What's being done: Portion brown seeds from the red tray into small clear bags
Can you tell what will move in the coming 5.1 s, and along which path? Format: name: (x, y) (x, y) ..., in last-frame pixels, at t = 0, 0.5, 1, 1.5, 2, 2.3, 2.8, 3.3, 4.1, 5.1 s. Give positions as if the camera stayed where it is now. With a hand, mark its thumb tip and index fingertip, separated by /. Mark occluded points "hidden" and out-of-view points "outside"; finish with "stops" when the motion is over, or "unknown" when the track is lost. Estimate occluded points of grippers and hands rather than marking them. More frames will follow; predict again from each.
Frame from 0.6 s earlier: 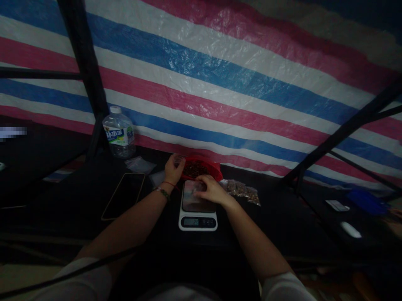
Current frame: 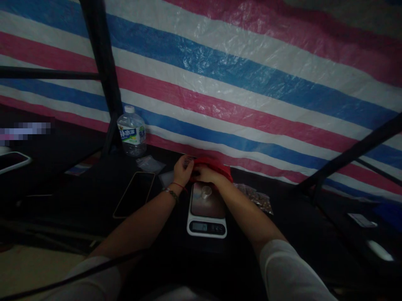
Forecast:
small clear measuring cup: (206, 192) (206, 192) (206, 192) (206, 192) (208, 171) (208, 170) (202, 168) (202, 167) (206, 169) (208, 197)
clear zip bag with seeds: (187, 163) (188, 163) (192, 164) (182, 171) (171, 179) stops
left hand: (192, 161)/(191, 157) (192, 162)/(191, 157) (196, 164)/(195, 158) (192, 194)/(199, 180) (212, 177)/(213, 172) (212, 177)/(211, 166) (206, 171)/(205, 163) (206, 171)/(204, 163) (210, 172)/(212, 163) (193, 182)/(192, 184)
right hand: (194, 178)/(189, 176) (204, 180)/(200, 172) (205, 175)/(199, 176) (209, 175)/(203, 173) (213, 166)/(209, 163) (211, 161)/(209, 159) (206, 166)/(202, 160) (210, 167)/(202, 161) (209, 174)/(206, 175) (210, 171)/(206, 168)

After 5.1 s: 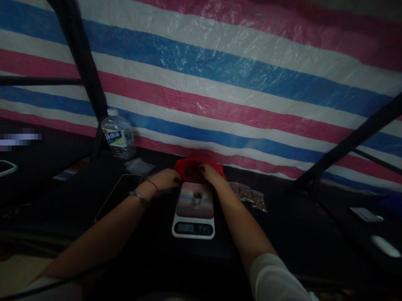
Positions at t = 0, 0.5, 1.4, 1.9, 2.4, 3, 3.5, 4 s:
small clear measuring cup: (197, 197) (197, 197) (192, 180) (188, 173) (188, 172) (191, 179) (195, 188) (197, 193)
clear zip bag with seeds: (156, 180) (156, 180) (156, 180) (156, 180) (156, 180) (156, 180) (156, 180) (165, 185)
left hand: (181, 183)/(181, 184) (188, 174)/(185, 179) (196, 185)/(196, 179) (193, 176)/(191, 170) (193, 175)/(190, 171) (194, 182)/(195, 174) (196, 193)/(202, 183) (169, 190)/(175, 175)
right hand: (202, 171)/(198, 168) (197, 175)/(194, 170) (199, 171)/(196, 170) (192, 171)/(187, 169) (194, 169)/(189, 167) (201, 169)/(196, 167) stops

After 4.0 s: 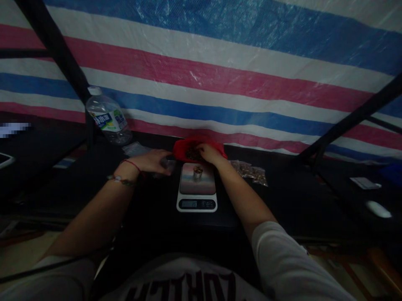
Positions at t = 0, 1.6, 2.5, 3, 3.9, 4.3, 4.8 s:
small clear measuring cup: (198, 172) (204, 157) (205, 151) (204, 153) (207, 152) (207, 159) (202, 172)
clear zip bag with seeds: (165, 166) hidden (176, 149) (190, 158) (184, 151) (177, 150) (180, 151)
right hand: (200, 150)/(194, 150) (200, 164)/(197, 155) (201, 156)/(200, 147) (200, 157)/(197, 147) (203, 155)/(204, 147) (203, 161)/(204, 151) (200, 176)/(198, 163)

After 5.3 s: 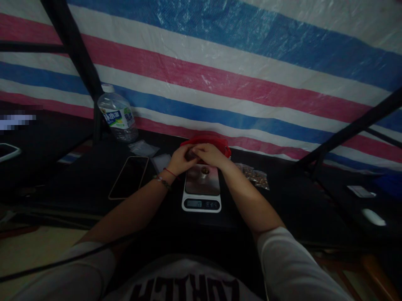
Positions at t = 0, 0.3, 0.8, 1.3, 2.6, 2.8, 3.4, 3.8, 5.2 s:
small clear measuring cup: (205, 173) (205, 173) (205, 173) (205, 170) (203, 160) (196, 171) (198, 178) stops
clear zip bag with seeds: (191, 155) (192, 156) (194, 155) (187, 150) (182, 148) (180, 152) (204, 143) (206, 148) (196, 152)
left hand: (197, 159)/(196, 148) (201, 164)/(199, 146) (198, 162)/(196, 148) (192, 153)/(190, 145) (186, 147)/(187, 144) (179, 142)/(186, 143) (191, 151)/(193, 146) (196, 159)/(193, 161) (190, 146)/(188, 148)
right hand: (194, 152)/(190, 156) (195, 158)/(194, 160) (204, 152)/(198, 152) (208, 179)/(199, 170) (202, 168)/(197, 161) (198, 178)/(190, 165) (210, 142)/(208, 141) (211, 143)/(210, 143) (202, 148)/(201, 149)

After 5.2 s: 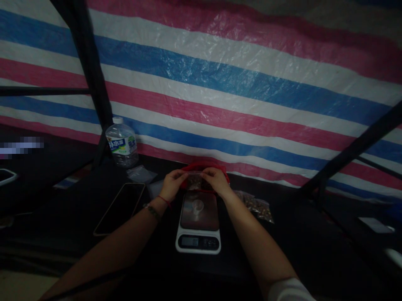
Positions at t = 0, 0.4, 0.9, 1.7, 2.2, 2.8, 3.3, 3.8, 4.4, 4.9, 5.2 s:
clear zip bag with seeds: (195, 181) (193, 184) (193, 186) (203, 184) (271, 217) (269, 226) stops
empty clear zip bag: hidden hidden hidden (158, 190) (166, 194) (164, 180) (194, 163) (186, 170) (190, 171) (187, 175) (187, 181)
left hand: (189, 174)/(187, 175) (190, 175)/(190, 176) (193, 179)/(193, 180) (198, 178)/(198, 179) (173, 193)/(167, 194) (166, 181)/(167, 172) (191, 169)/(189, 168) (189, 175)/(190, 177) (187, 180)/(186, 185) (189, 182)/(188, 187) (192, 187)/(195, 172)
right hand: (201, 175)/(200, 176) (198, 177)/(198, 178) (195, 180)/(194, 181) (208, 176)/(210, 179) (274, 204)/(273, 206) (241, 194)/(235, 191) (193, 174)/(190, 167) (189, 179)/(185, 176) (195, 175)/(194, 178) (191, 182)/(186, 179) (194, 181)/(190, 174)

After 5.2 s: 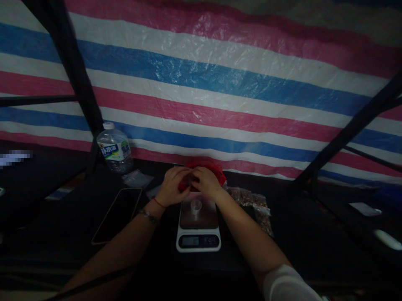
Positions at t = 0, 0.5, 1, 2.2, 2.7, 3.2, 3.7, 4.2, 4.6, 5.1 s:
small clear measuring cup: (196, 208) (196, 208) (196, 208) (188, 181) (194, 179) (192, 177) (192, 177) (191, 177) (188, 176) (186, 177)
empty clear zip bag: (184, 182) (180, 186) hidden (155, 193) stops
left hand: (189, 187)/(191, 173) (183, 195)/(187, 181) (186, 186)/(194, 184) (189, 188)/(193, 182) (196, 183)/(197, 178) (195, 181)/(192, 174) (194, 180)/(190, 175) (193, 181)/(190, 175) (189, 174)/(184, 168) (187, 175)/(183, 172)
right hand: (191, 181)/(187, 175) (206, 174)/(196, 173) (205, 187)/(202, 184) (197, 183)/(193, 184) (199, 170)/(196, 166) (195, 171)/(193, 166) (194, 172)/(190, 172) (194, 173)/(188, 171) (197, 174)/(190, 171) (193, 186)/(188, 187)

